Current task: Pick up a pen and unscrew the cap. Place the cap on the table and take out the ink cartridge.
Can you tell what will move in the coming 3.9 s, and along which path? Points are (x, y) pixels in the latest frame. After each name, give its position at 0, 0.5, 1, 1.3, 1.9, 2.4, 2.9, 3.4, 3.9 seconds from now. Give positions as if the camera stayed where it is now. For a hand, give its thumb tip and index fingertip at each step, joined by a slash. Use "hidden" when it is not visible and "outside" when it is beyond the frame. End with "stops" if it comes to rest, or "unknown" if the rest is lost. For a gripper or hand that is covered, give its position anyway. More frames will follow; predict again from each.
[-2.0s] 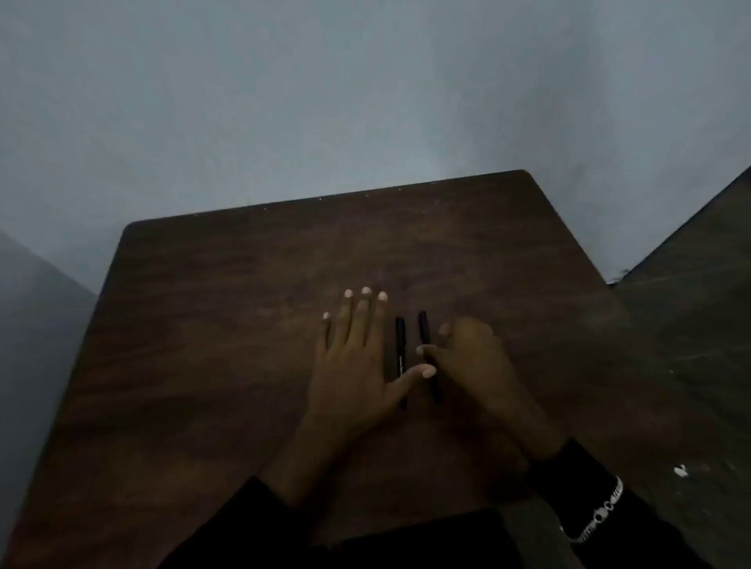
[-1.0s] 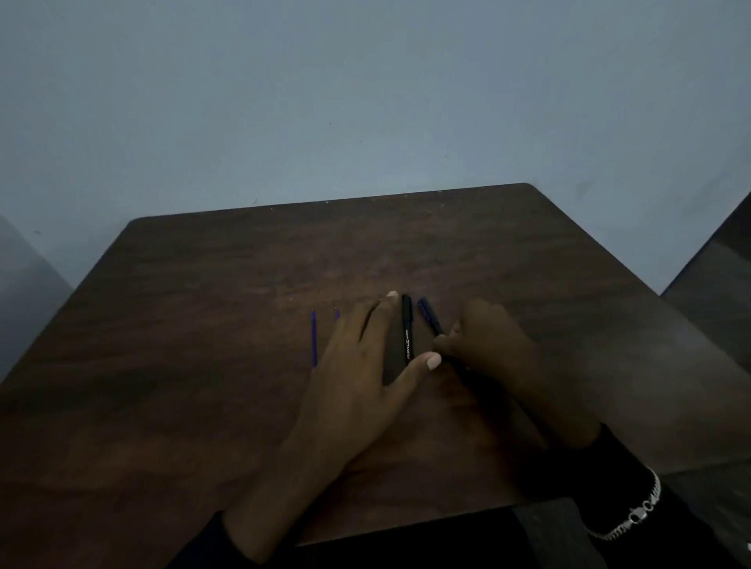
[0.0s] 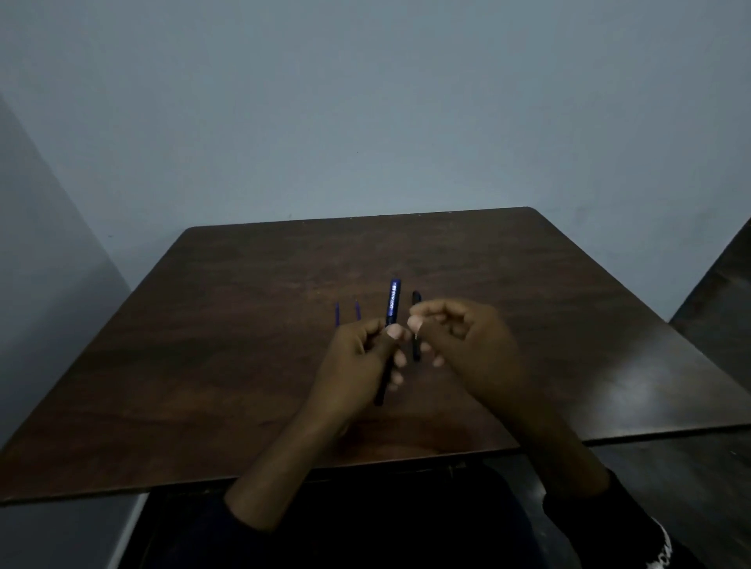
black pen with blue accents: (388, 341) (397, 336) (401, 319) (407, 317) (409, 330) (395, 340) (398, 337) (402, 338) (412, 345)
black pen cap with blue clip: (394, 298) (409, 303) (415, 290) (420, 290) (455, 267) (509, 314) (514, 315) (519, 314) hidden
black and blue pen tip section: hidden hidden hidden hidden (418, 310) (408, 306) (410, 305) (414, 305) (433, 329)
left hand: (392, 325)/(407, 343) (394, 327)/(418, 353) (398, 310)/(420, 339) (403, 309)/(423, 340) (403, 317)/(430, 339) (391, 330)/(420, 329) (395, 325)/(421, 324) (400, 325)/(423, 326) (421, 337)/(424, 351)
right hand: (415, 321)/(410, 316) (409, 307)/(399, 304) (413, 293)/(404, 288) (418, 292)/(410, 290) (454, 261)/(443, 264) (502, 322)/(508, 327) (516, 317)/(523, 326) (520, 307)/(528, 323) (427, 303)/(436, 326)

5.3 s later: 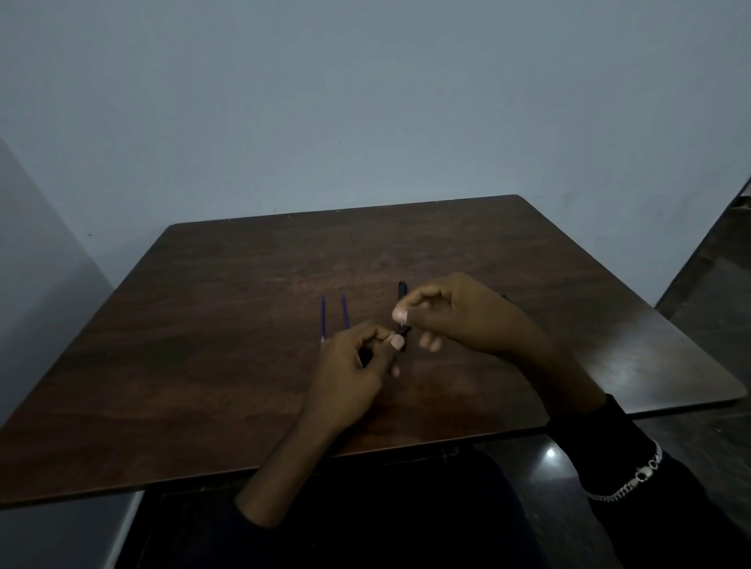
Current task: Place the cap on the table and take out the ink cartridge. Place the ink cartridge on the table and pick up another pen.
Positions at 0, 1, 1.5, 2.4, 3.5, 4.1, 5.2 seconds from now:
black pen with blue accents: (383, 345) (382, 346) (384, 346) (398, 341) (397, 340) (386, 339) hidden
black and blue pen tip section: (406, 327) (411, 316) (414, 314) (511, 267) (518, 304) stops
blue ink cartridge: hidden hidden hidden (419, 316) (415, 314) (397, 312) (259, 301)
left hand: (397, 334)/(402, 352) (397, 333)/(403, 357) (398, 333)/(406, 354) (405, 327)/(418, 338) (401, 325)/(414, 334) (385, 327)/(400, 341) (251, 344)/(267, 352)
right hand: (401, 314)/(398, 316) (403, 319)/(401, 306) (404, 319)/(414, 299) (511, 272)/(514, 254) (531, 283)/(529, 293) (391, 325)/(388, 324) (261, 285)/(264, 285)

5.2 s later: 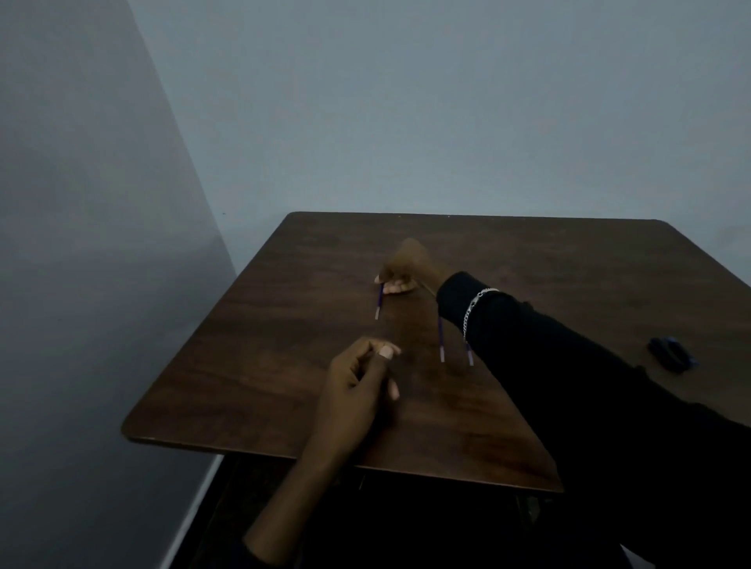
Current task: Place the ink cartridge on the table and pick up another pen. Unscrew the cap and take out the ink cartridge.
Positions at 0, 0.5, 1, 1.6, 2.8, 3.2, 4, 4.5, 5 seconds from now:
black pen with blue accents: hidden hidden hidden (403, 371) (474, 364) (491, 367) (499, 357) (520, 365) (544, 369)
blue ink cartridge: (469, 352) (469, 352) (469, 352) (469, 352) (527, 299) (543, 305) (522, 327) (547, 342) (574, 346)
left hand: (385, 343)/(400, 354) (383, 342)/(400, 351) (381, 340)/(400, 349) (398, 347)/(424, 354) (472, 360)/(494, 365) (491, 367)/(513, 374) (500, 355)/(516, 369) (518, 362)/(543, 372) (545, 369)/(566, 376)
right hand: (379, 282)/(383, 283) (372, 281)/(381, 279) (372, 278)/(379, 282) (464, 325)/(481, 327) (520, 284)/(526, 261) (534, 291)/(541, 267) (511, 338)/(515, 294) (638, 318)/(638, 304) (682, 340)/(698, 357)

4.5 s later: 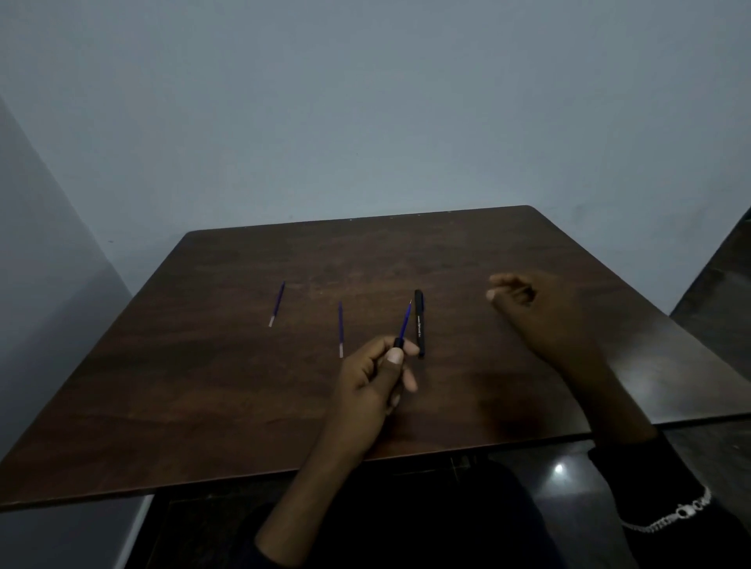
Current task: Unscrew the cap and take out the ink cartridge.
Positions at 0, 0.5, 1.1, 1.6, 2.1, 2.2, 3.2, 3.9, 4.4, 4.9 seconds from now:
black pen with blue accents: (397, 347) (417, 347) (418, 349) (423, 354) (422, 354) (421, 354) (421, 354) (423, 355) (420, 355) (408, 360)
black and blue pen tip section: hidden hidden (534, 285) (455, 291) (452, 294) (459, 287) (447, 294) (443, 306) (432, 328) (436, 333)
blue ink cartridge: (405, 323) (427, 323) (428, 327) (436, 331) (432, 332) (432, 330) (431, 330) (434, 335) hidden hidden
left hand: (394, 345)/(415, 350) (417, 347)/(436, 350) (417, 349)/(436, 353) (421, 353)/(444, 358) (419, 354)/(440, 358) (418, 353)/(439, 357) (416, 355)/(437, 359) (420, 353)/(441, 357) (420, 351)/(441, 364) (413, 352)/(425, 371)
right hand: (490, 291)/(491, 279) (537, 304)/(548, 315) (532, 292)/(544, 303) (452, 294)/(450, 288) (451, 298)/(449, 292) (457, 291)/(453, 284) (447, 298)/(445, 293) (442, 310)/(439, 304) (432, 334)/(425, 324) (427, 328)/(423, 319)

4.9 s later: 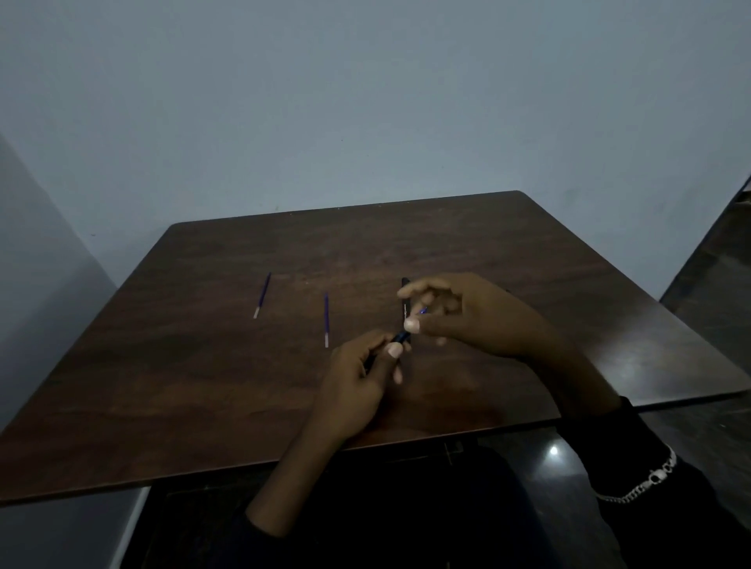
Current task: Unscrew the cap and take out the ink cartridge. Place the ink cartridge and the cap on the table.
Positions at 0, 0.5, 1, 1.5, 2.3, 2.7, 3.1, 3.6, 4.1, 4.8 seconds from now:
black pen with blue accents: (390, 348) (385, 350) (388, 354) (387, 355) (387, 346) (387, 345) (387, 346) (386, 349) (383, 348) (426, 322)
black pen cap with blue clip: (513, 303) (513, 303) (513, 303) (513, 303) (509, 299) (507, 297) (459, 292) (426, 293) (407, 320) (433, 292)
black and blue pen tip section: (417, 320) (414, 329) (409, 343) (411, 341) (409, 324) (407, 323) (410, 322) (405, 325) hidden hidden
left hand: (395, 340)/(407, 358) (394, 344)/(402, 365) (396, 348)/(404, 366) (392, 341)/(404, 365) (385, 338)/(398, 357) (383, 338)/(396, 358) (388, 342)/(393, 365) (388, 343)/(390, 366) (382, 342)/(390, 365) (415, 314)/(429, 322)
right hand: (408, 316)/(404, 307) (405, 333)/(403, 329) (399, 323)/(421, 349) (397, 314)/(421, 343) (447, 285)/(464, 299) (503, 306)/(515, 302) (460, 290)/(454, 279) (429, 294)/(428, 272) (407, 319)/(408, 297) (428, 319)/(428, 312)

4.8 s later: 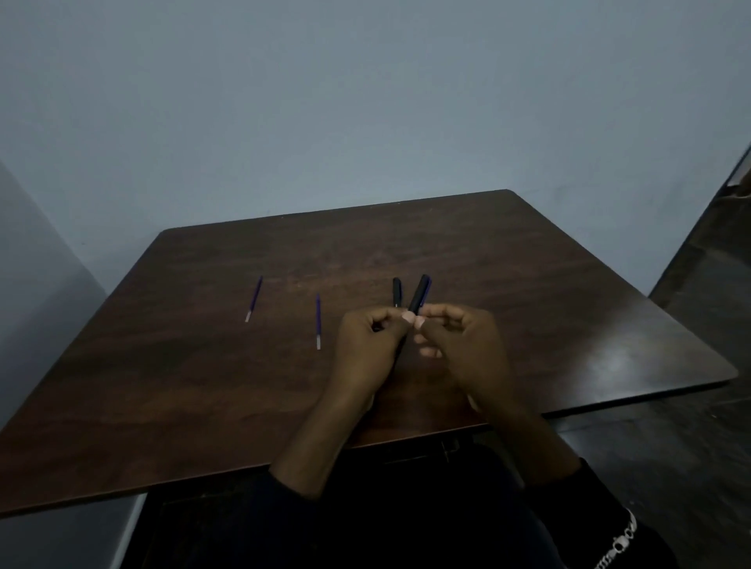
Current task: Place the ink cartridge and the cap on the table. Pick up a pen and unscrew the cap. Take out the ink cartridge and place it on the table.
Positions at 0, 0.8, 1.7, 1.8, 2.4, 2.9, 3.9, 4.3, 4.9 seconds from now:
black pen with blue accents: (411, 319) (484, 294) (475, 305) stops
black pen cap with blue clip: (421, 291) (466, 278) hidden hidden (465, 280) stops
black pen with blue accents: (397, 305) (397, 305) (397, 305) (397, 305) (394, 310) (375, 317) (363, 319) (361, 322) (318, 323)
black pen cap with blue clip: (397, 290) (397, 290) (397, 290) (397, 290) (389, 283) (391, 281) (387, 282) (405, 255) (391, 324)
left hand: (405, 313)/(419, 320) (459, 291)/(459, 292) (379, 284)/(388, 290) (371, 294)/(378, 298) (379, 305)/(386, 306) (377, 316)/(382, 326) (364, 310)/(372, 336) (361, 321)/(367, 341) (313, 317)/(333, 331)
right hand: (419, 318)/(418, 311) (478, 297)/(477, 300) (424, 283)/(429, 292) (410, 295)/(415, 304) (401, 319)/(402, 314) (387, 268)/(384, 272) (387, 269)/(375, 272) (406, 241)/(395, 246) (379, 320)/(392, 315)

